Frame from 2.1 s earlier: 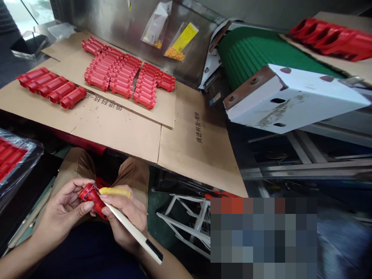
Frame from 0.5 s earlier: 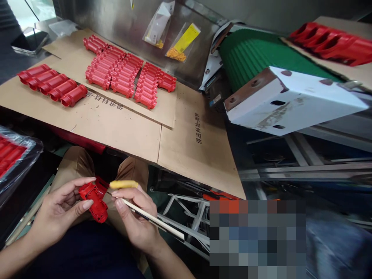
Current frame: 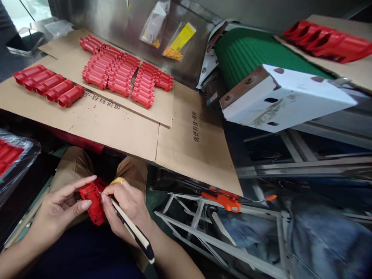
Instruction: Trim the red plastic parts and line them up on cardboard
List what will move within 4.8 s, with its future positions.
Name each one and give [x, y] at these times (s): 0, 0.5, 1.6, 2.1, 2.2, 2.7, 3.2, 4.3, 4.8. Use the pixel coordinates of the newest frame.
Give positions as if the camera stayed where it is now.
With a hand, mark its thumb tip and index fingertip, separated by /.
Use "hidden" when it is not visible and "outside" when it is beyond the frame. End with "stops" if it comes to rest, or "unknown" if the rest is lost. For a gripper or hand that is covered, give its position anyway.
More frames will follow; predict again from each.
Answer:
cream utility knife: [131, 229] [153, 207] [151, 182] [158, 181] [159, 181] [167, 179] [149, 209] [138, 235] [132, 243]
red plastic tube part: [92, 202] [85, 203] [78, 95] [78, 100] stops
red plastic tube part: [88, 46] [88, 46] [88, 46] [93, 41] [93, 38] [89, 136] [103, 186] [89, 186] [92, 194]
left hand: [93, 199]/[94, 180] [88, 184]/[96, 171] [87, 100]/[75, 96] [108, 36]/[104, 37] [103, 36]/[100, 42] [87, 122]/[92, 113] [91, 182]/[90, 182] [91, 178]/[89, 169] [97, 179]/[106, 176]
right hand: [106, 195]/[101, 200] [117, 185]/[114, 186] [120, 174]/[119, 166] unknown

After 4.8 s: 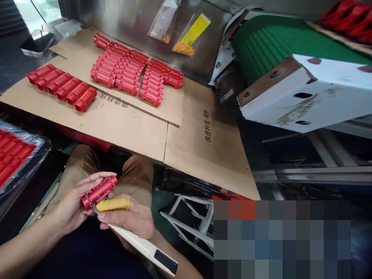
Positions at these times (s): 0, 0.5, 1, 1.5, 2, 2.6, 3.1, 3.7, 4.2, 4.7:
cream utility knife: [139, 244] [138, 243] [132, 267] [142, 236] [143, 237] [139, 246] [150, 198] [141, 227] [139, 233] [151, 224]
red plastic tube part: [99, 192] [100, 193] [99, 186] [95, 185] [95, 185] [96, 184] [99, 184] [102, 187] [101, 187] [104, 191]
left hand: [104, 178]/[113, 175] [104, 178]/[112, 175] [101, 176]/[107, 171] [94, 184]/[90, 178] [93, 185]/[89, 179] [95, 181]/[90, 173] [98, 192]/[92, 180] [102, 190]/[98, 186] [104, 192]/[101, 187] [102, 191]/[96, 181]
right hand: [100, 225]/[95, 219] [102, 226]/[95, 221] [100, 250]/[93, 248] [114, 204]/[113, 200] [115, 206]/[115, 202] [116, 205]/[110, 201] [124, 205]/[124, 200] [112, 200]/[109, 192] [112, 201]/[109, 193] [120, 197]/[121, 194]

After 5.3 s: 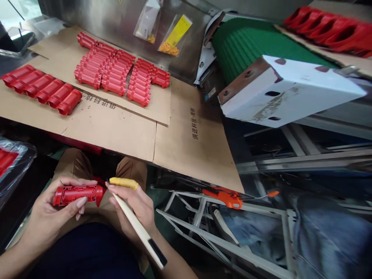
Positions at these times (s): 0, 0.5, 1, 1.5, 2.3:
cream utility knife: [138, 227] [136, 238] [126, 248] [136, 242] [159, 214]
left hand: [88, 194]/[83, 186] [91, 196]/[85, 190] [86, 189]/[80, 183] [90, 202]/[77, 192] [88, 194]/[82, 180]
right hand: [112, 200]/[107, 189] [105, 210]/[101, 202] [104, 217]/[95, 213] [108, 207]/[103, 198] [132, 194]/[129, 187]

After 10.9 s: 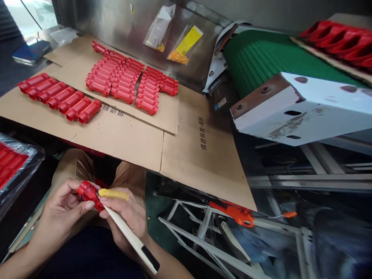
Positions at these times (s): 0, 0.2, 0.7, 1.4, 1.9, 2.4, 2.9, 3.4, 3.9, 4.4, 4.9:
cream utility knife: [128, 232] [127, 234] [129, 237] [154, 205] [137, 238] [135, 235] [137, 235] [127, 251] [130, 193] [150, 210] [140, 239]
red plastic tube part: [91, 195] [91, 195] [91, 196] [89, 211] [82, 196] [81, 199] [78, 198] [84, 193] [87, 197] stops
left hand: [93, 199]/[87, 193] [93, 200]/[88, 195] [92, 201]/[87, 195] [92, 195]/[100, 185] [93, 194]/[92, 189] [94, 197]/[93, 194] [89, 197]/[88, 192] [86, 189]/[83, 177] [97, 204]/[84, 182] [86, 190]/[82, 174] [86, 190]/[87, 173]
right hand: [103, 211]/[100, 201] [103, 211]/[99, 201] [105, 213]/[101, 203] [123, 188]/[118, 189] [110, 214]/[104, 200] [105, 215]/[99, 206] [105, 218]/[102, 211] [106, 219]/[96, 211] [116, 189]/[114, 187] [123, 218]/[111, 221] [109, 219]/[102, 211]

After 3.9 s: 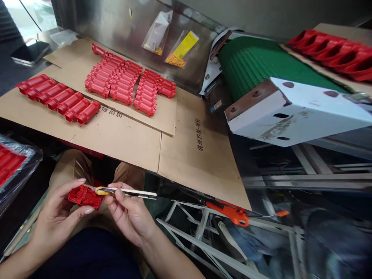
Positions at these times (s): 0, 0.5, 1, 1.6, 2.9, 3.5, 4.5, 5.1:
cream utility knife: [128, 193] [148, 208] [137, 237] [139, 247] [129, 238] [135, 240] [144, 221] [129, 210]
red plastic tube part: [85, 197] [84, 194] [85, 196] [88, 201] [91, 203] [91, 203] [93, 216] [92, 208]
left hand: [96, 204]/[83, 182] [84, 190]/[81, 174] [84, 190]/[85, 173] [86, 192]/[92, 179] [94, 204]/[90, 190] [93, 208]/[88, 192] [91, 206]/[92, 190] [93, 212]/[97, 193]
right hand: [114, 189]/[112, 187] [121, 217]/[109, 220] [107, 218]/[100, 210] [107, 226]/[100, 220] [101, 219]/[97, 206] [108, 215]/[103, 207] [112, 208]/[105, 207] [103, 201]/[98, 207]

